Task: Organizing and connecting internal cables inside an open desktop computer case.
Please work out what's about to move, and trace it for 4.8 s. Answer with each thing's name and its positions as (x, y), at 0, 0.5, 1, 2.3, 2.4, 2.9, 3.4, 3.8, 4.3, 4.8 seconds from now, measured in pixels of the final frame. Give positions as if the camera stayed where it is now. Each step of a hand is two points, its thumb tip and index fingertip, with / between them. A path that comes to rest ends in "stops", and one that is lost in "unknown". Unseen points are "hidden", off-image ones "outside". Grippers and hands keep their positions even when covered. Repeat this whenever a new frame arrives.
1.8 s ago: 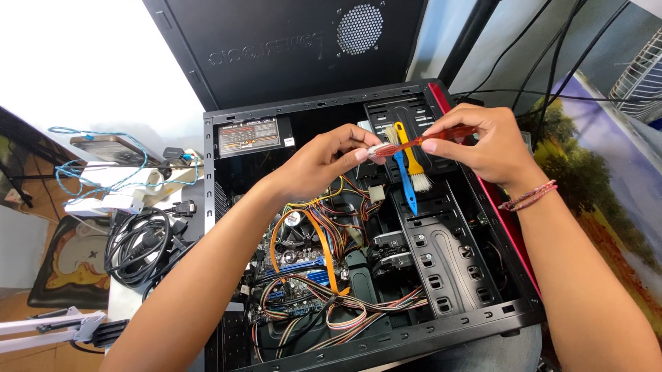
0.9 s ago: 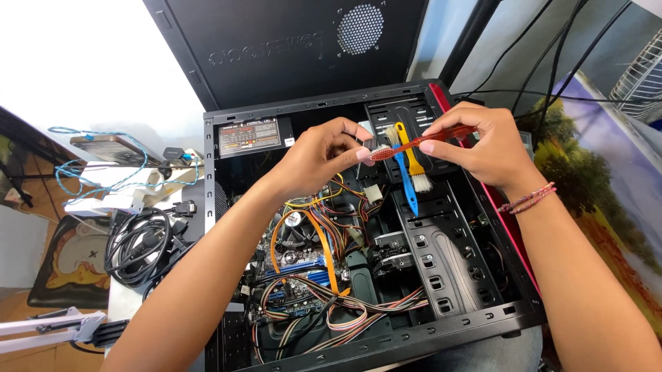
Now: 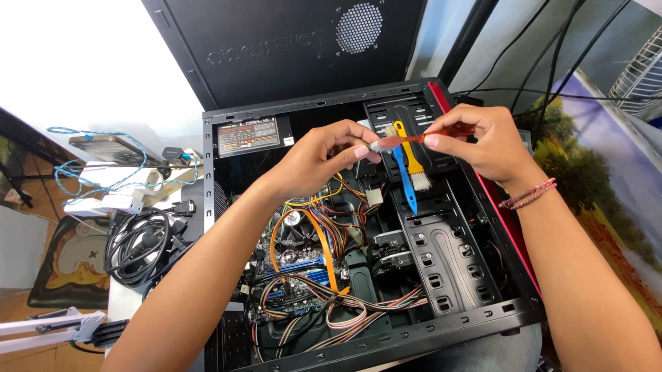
power cable with black SATA connector: (372, 148) (373, 146) (372, 143) (370, 149) (369, 152) (369, 150) (368, 145) (367, 141) (363, 133) (360, 136)
left hand: (369, 150)/(376, 144) (368, 148)/(378, 144) (368, 147)/(376, 141) (363, 144)/(364, 158) (361, 142)/(362, 157) (363, 145)/(362, 159) (362, 142)/(364, 153) (360, 139)/(362, 148) (353, 134)/(347, 134) (353, 138)/(351, 133)
right hand: (430, 142)/(428, 132) (429, 142)/(428, 133) (431, 140)/(430, 131) (423, 154)/(426, 134) (431, 144)/(435, 126) (423, 154)/(425, 135) (421, 140)/(422, 128) (427, 135)/(428, 130) (422, 140)/(428, 136) (426, 131)/(432, 132)

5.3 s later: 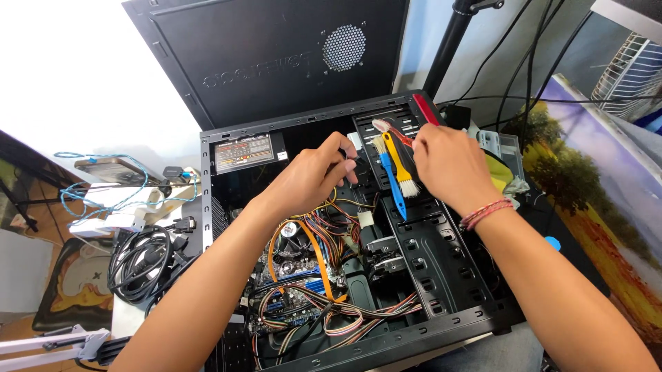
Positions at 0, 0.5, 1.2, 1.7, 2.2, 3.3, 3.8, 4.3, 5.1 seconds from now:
red toothbrush: (408, 142) (401, 148) (383, 136) stops
yellow-handled brush: (399, 165) (399, 165) (397, 152) (401, 143) (390, 161) (391, 159) (393, 157) (394, 159) (398, 154)
power cable with black SATA connector: (345, 155) (347, 158) (352, 161) (359, 166) (356, 166) (353, 164) (354, 165) (352, 164) (354, 170)
left hand: (351, 164)/(349, 156) (352, 169)/(350, 158) (352, 169)/(359, 155) (353, 168)/(365, 162) (351, 168)/(363, 169) (347, 167)/(357, 169) (348, 170)/(358, 173) (346, 167)/(357, 170) (359, 181)/(356, 169)
right hand: (418, 142)/(424, 146) (403, 157)/(417, 159) (403, 166)/(418, 170) (383, 155)/(391, 144) (376, 164)/(367, 156) (375, 162)/(367, 154) (379, 161)/(370, 154) (377, 165)/(369, 156) (384, 160)/(379, 152)

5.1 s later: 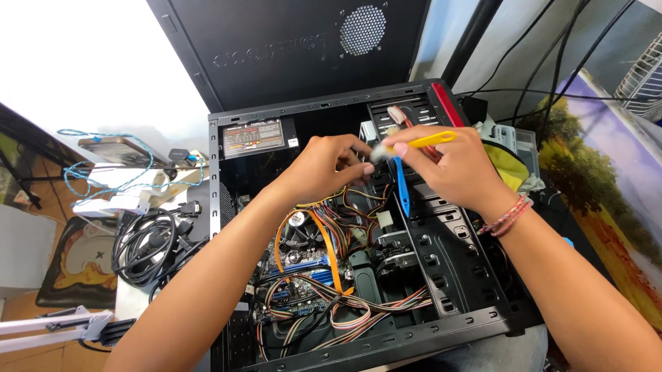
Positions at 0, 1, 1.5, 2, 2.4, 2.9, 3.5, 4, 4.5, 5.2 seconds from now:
yellow-handled brush: (414, 144) (414, 140) (415, 136) (415, 135) (418, 133) (422, 140) (425, 140) (425, 135) (409, 143) (414, 142)
left hand: (370, 170)/(367, 158) (372, 176)/(364, 156) (372, 176)/(370, 139) (371, 175)/(374, 128) (375, 171)/(376, 134) (373, 167)/(371, 133) (371, 165)/(370, 133) (372, 164)/(369, 137) (372, 170)/(371, 130) (370, 167)/(371, 131)
right hand: (398, 149)/(393, 141) (397, 145)/(391, 138) (400, 139)/(393, 129) (398, 139)/(390, 130) (404, 139)/(394, 136) (402, 145)/(390, 143) (407, 144)/(398, 146) (407, 137)/(397, 132) (391, 146)/(381, 137) (396, 147)/(387, 142)

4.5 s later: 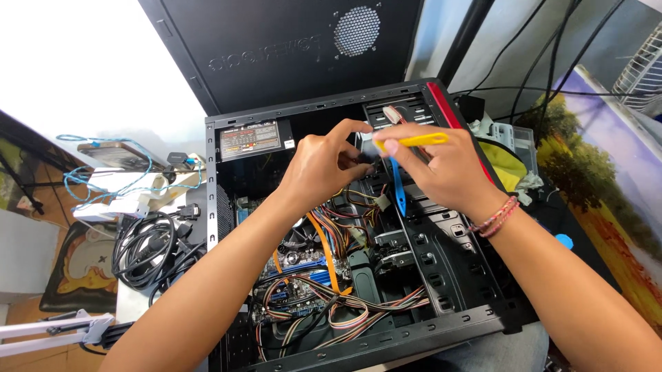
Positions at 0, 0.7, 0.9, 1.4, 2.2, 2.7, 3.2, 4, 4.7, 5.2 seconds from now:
yellow-handled brush: (405, 143) (411, 142) (410, 145) (416, 136) (400, 145) (402, 149) (409, 144) (411, 135) (416, 134) (420, 116)
power cable with black SATA connector: (365, 153) (366, 153) (365, 155) (365, 150) (360, 143) (360, 143) (360, 142) (363, 141) (365, 142) (355, 122)
left hand: (370, 170)/(367, 130) (368, 167)/(368, 131) (366, 166)/(367, 133) (369, 166)/(363, 142) (360, 152)/(364, 131) (354, 150)/(360, 125) (361, 157)/(363, 132) (361, 152)/(361, 121) (361, 151)/(364, 119) (355, 132)/(356, 107)
right hand: (387, 145)/(378, 137) (393, 147)/(384, 142) (392, 153)/(381, 149) (399, 139)/(391, 133) (392, 153)/(379, 136) (392, 154)/(377, 142) (399, 147)/(386, 134) (402, 139)/(391, 126) (406, 137)/(394, 131) (419, 131)/(424, 117)

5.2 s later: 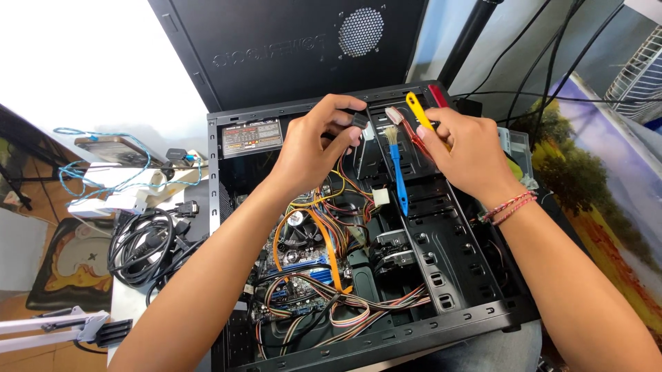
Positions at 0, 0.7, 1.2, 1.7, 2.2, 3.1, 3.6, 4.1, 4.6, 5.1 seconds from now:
yellow-handled brush: (422, 117) (409, 141) (402, 141) (399, 139) (393, 151) stops
power cable with black SATA connector: (359, 121) (352, 127) (353, 188) (363, 200) (363, 200) (376, 190) (383, 184) (369, 161) (368, 142) (383, 179)
power cable with black SATA connector: hidden hidden hidden hidden (348, 187) (328, 144) (327, 143) (332, 150) (337, 143) (334, 141)
left hand: (359, 131)/(360, 107) (355, 133)/(358, 124) (360, 213)/(355, 195) (353, 240)/(345, 214) (355, 208)/(345, 204) (353, 171)/(329, 176) (347, 175)/(320, 175) (354, 167)/(336, 175) (362, 166)/(355, 148) (359, 143)/(356, 155)
right hand: (421, 131)/(426, 118) (414, 155)/(414, 139) (404, 146)/(407, 134) (402, 145)/(407, 134) (396, 155)/(399, 140) (392, 170)/(373, 153) (386, 197)/(384, 176) (374, 174)/(365, 155) (370, 152)/(358, 134) (375, 189)/(382, 180)

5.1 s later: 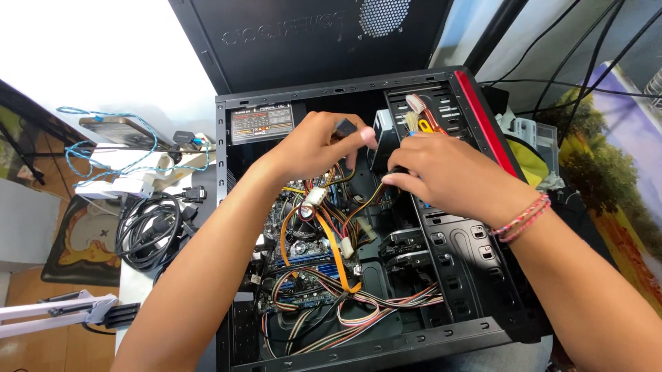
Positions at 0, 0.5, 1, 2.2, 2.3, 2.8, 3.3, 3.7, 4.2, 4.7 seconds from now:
blue-handled brush: (414, 132) (414, 132) (414, 132) (414, 132) (414, 132) (414, 132) (414, 132) (402, 149) (402, 163) (403, 165)
power cable with black SATA connector: (396, 172) (404, 130) (437, 97) (389, 168) (387, 167) (370, 182) (364, 231) (374, 231) (379, 233) (379, 234)
power cable with black SATA connector: (345, 129) (303, 88) (278, 78) hidden hidden hidden hidden hidden hidden hidden
left hand: (373, 132)/(369, 145) (325, 72)/(352, 103) (299, 55)/(306, 81) (362, 134)/(352, 91) (383, 177)/(378, 142) (373, 200)/(361, 184) (354, 241)/(361, 231) (356, 250)/(359, 236) (362, 245)/(364, 237) (366, 252)/(361, 239)
right hand: (388, 183)/(395, 173) (386, 143)/(401, 132) (427, 102)/(414, 76) (377, 179)/(392, 164) (378, 180)/(393, 167) (372, 190)/(394, 184) (384, 239)/(378, 220) (384, 246)/(379, 226) stops

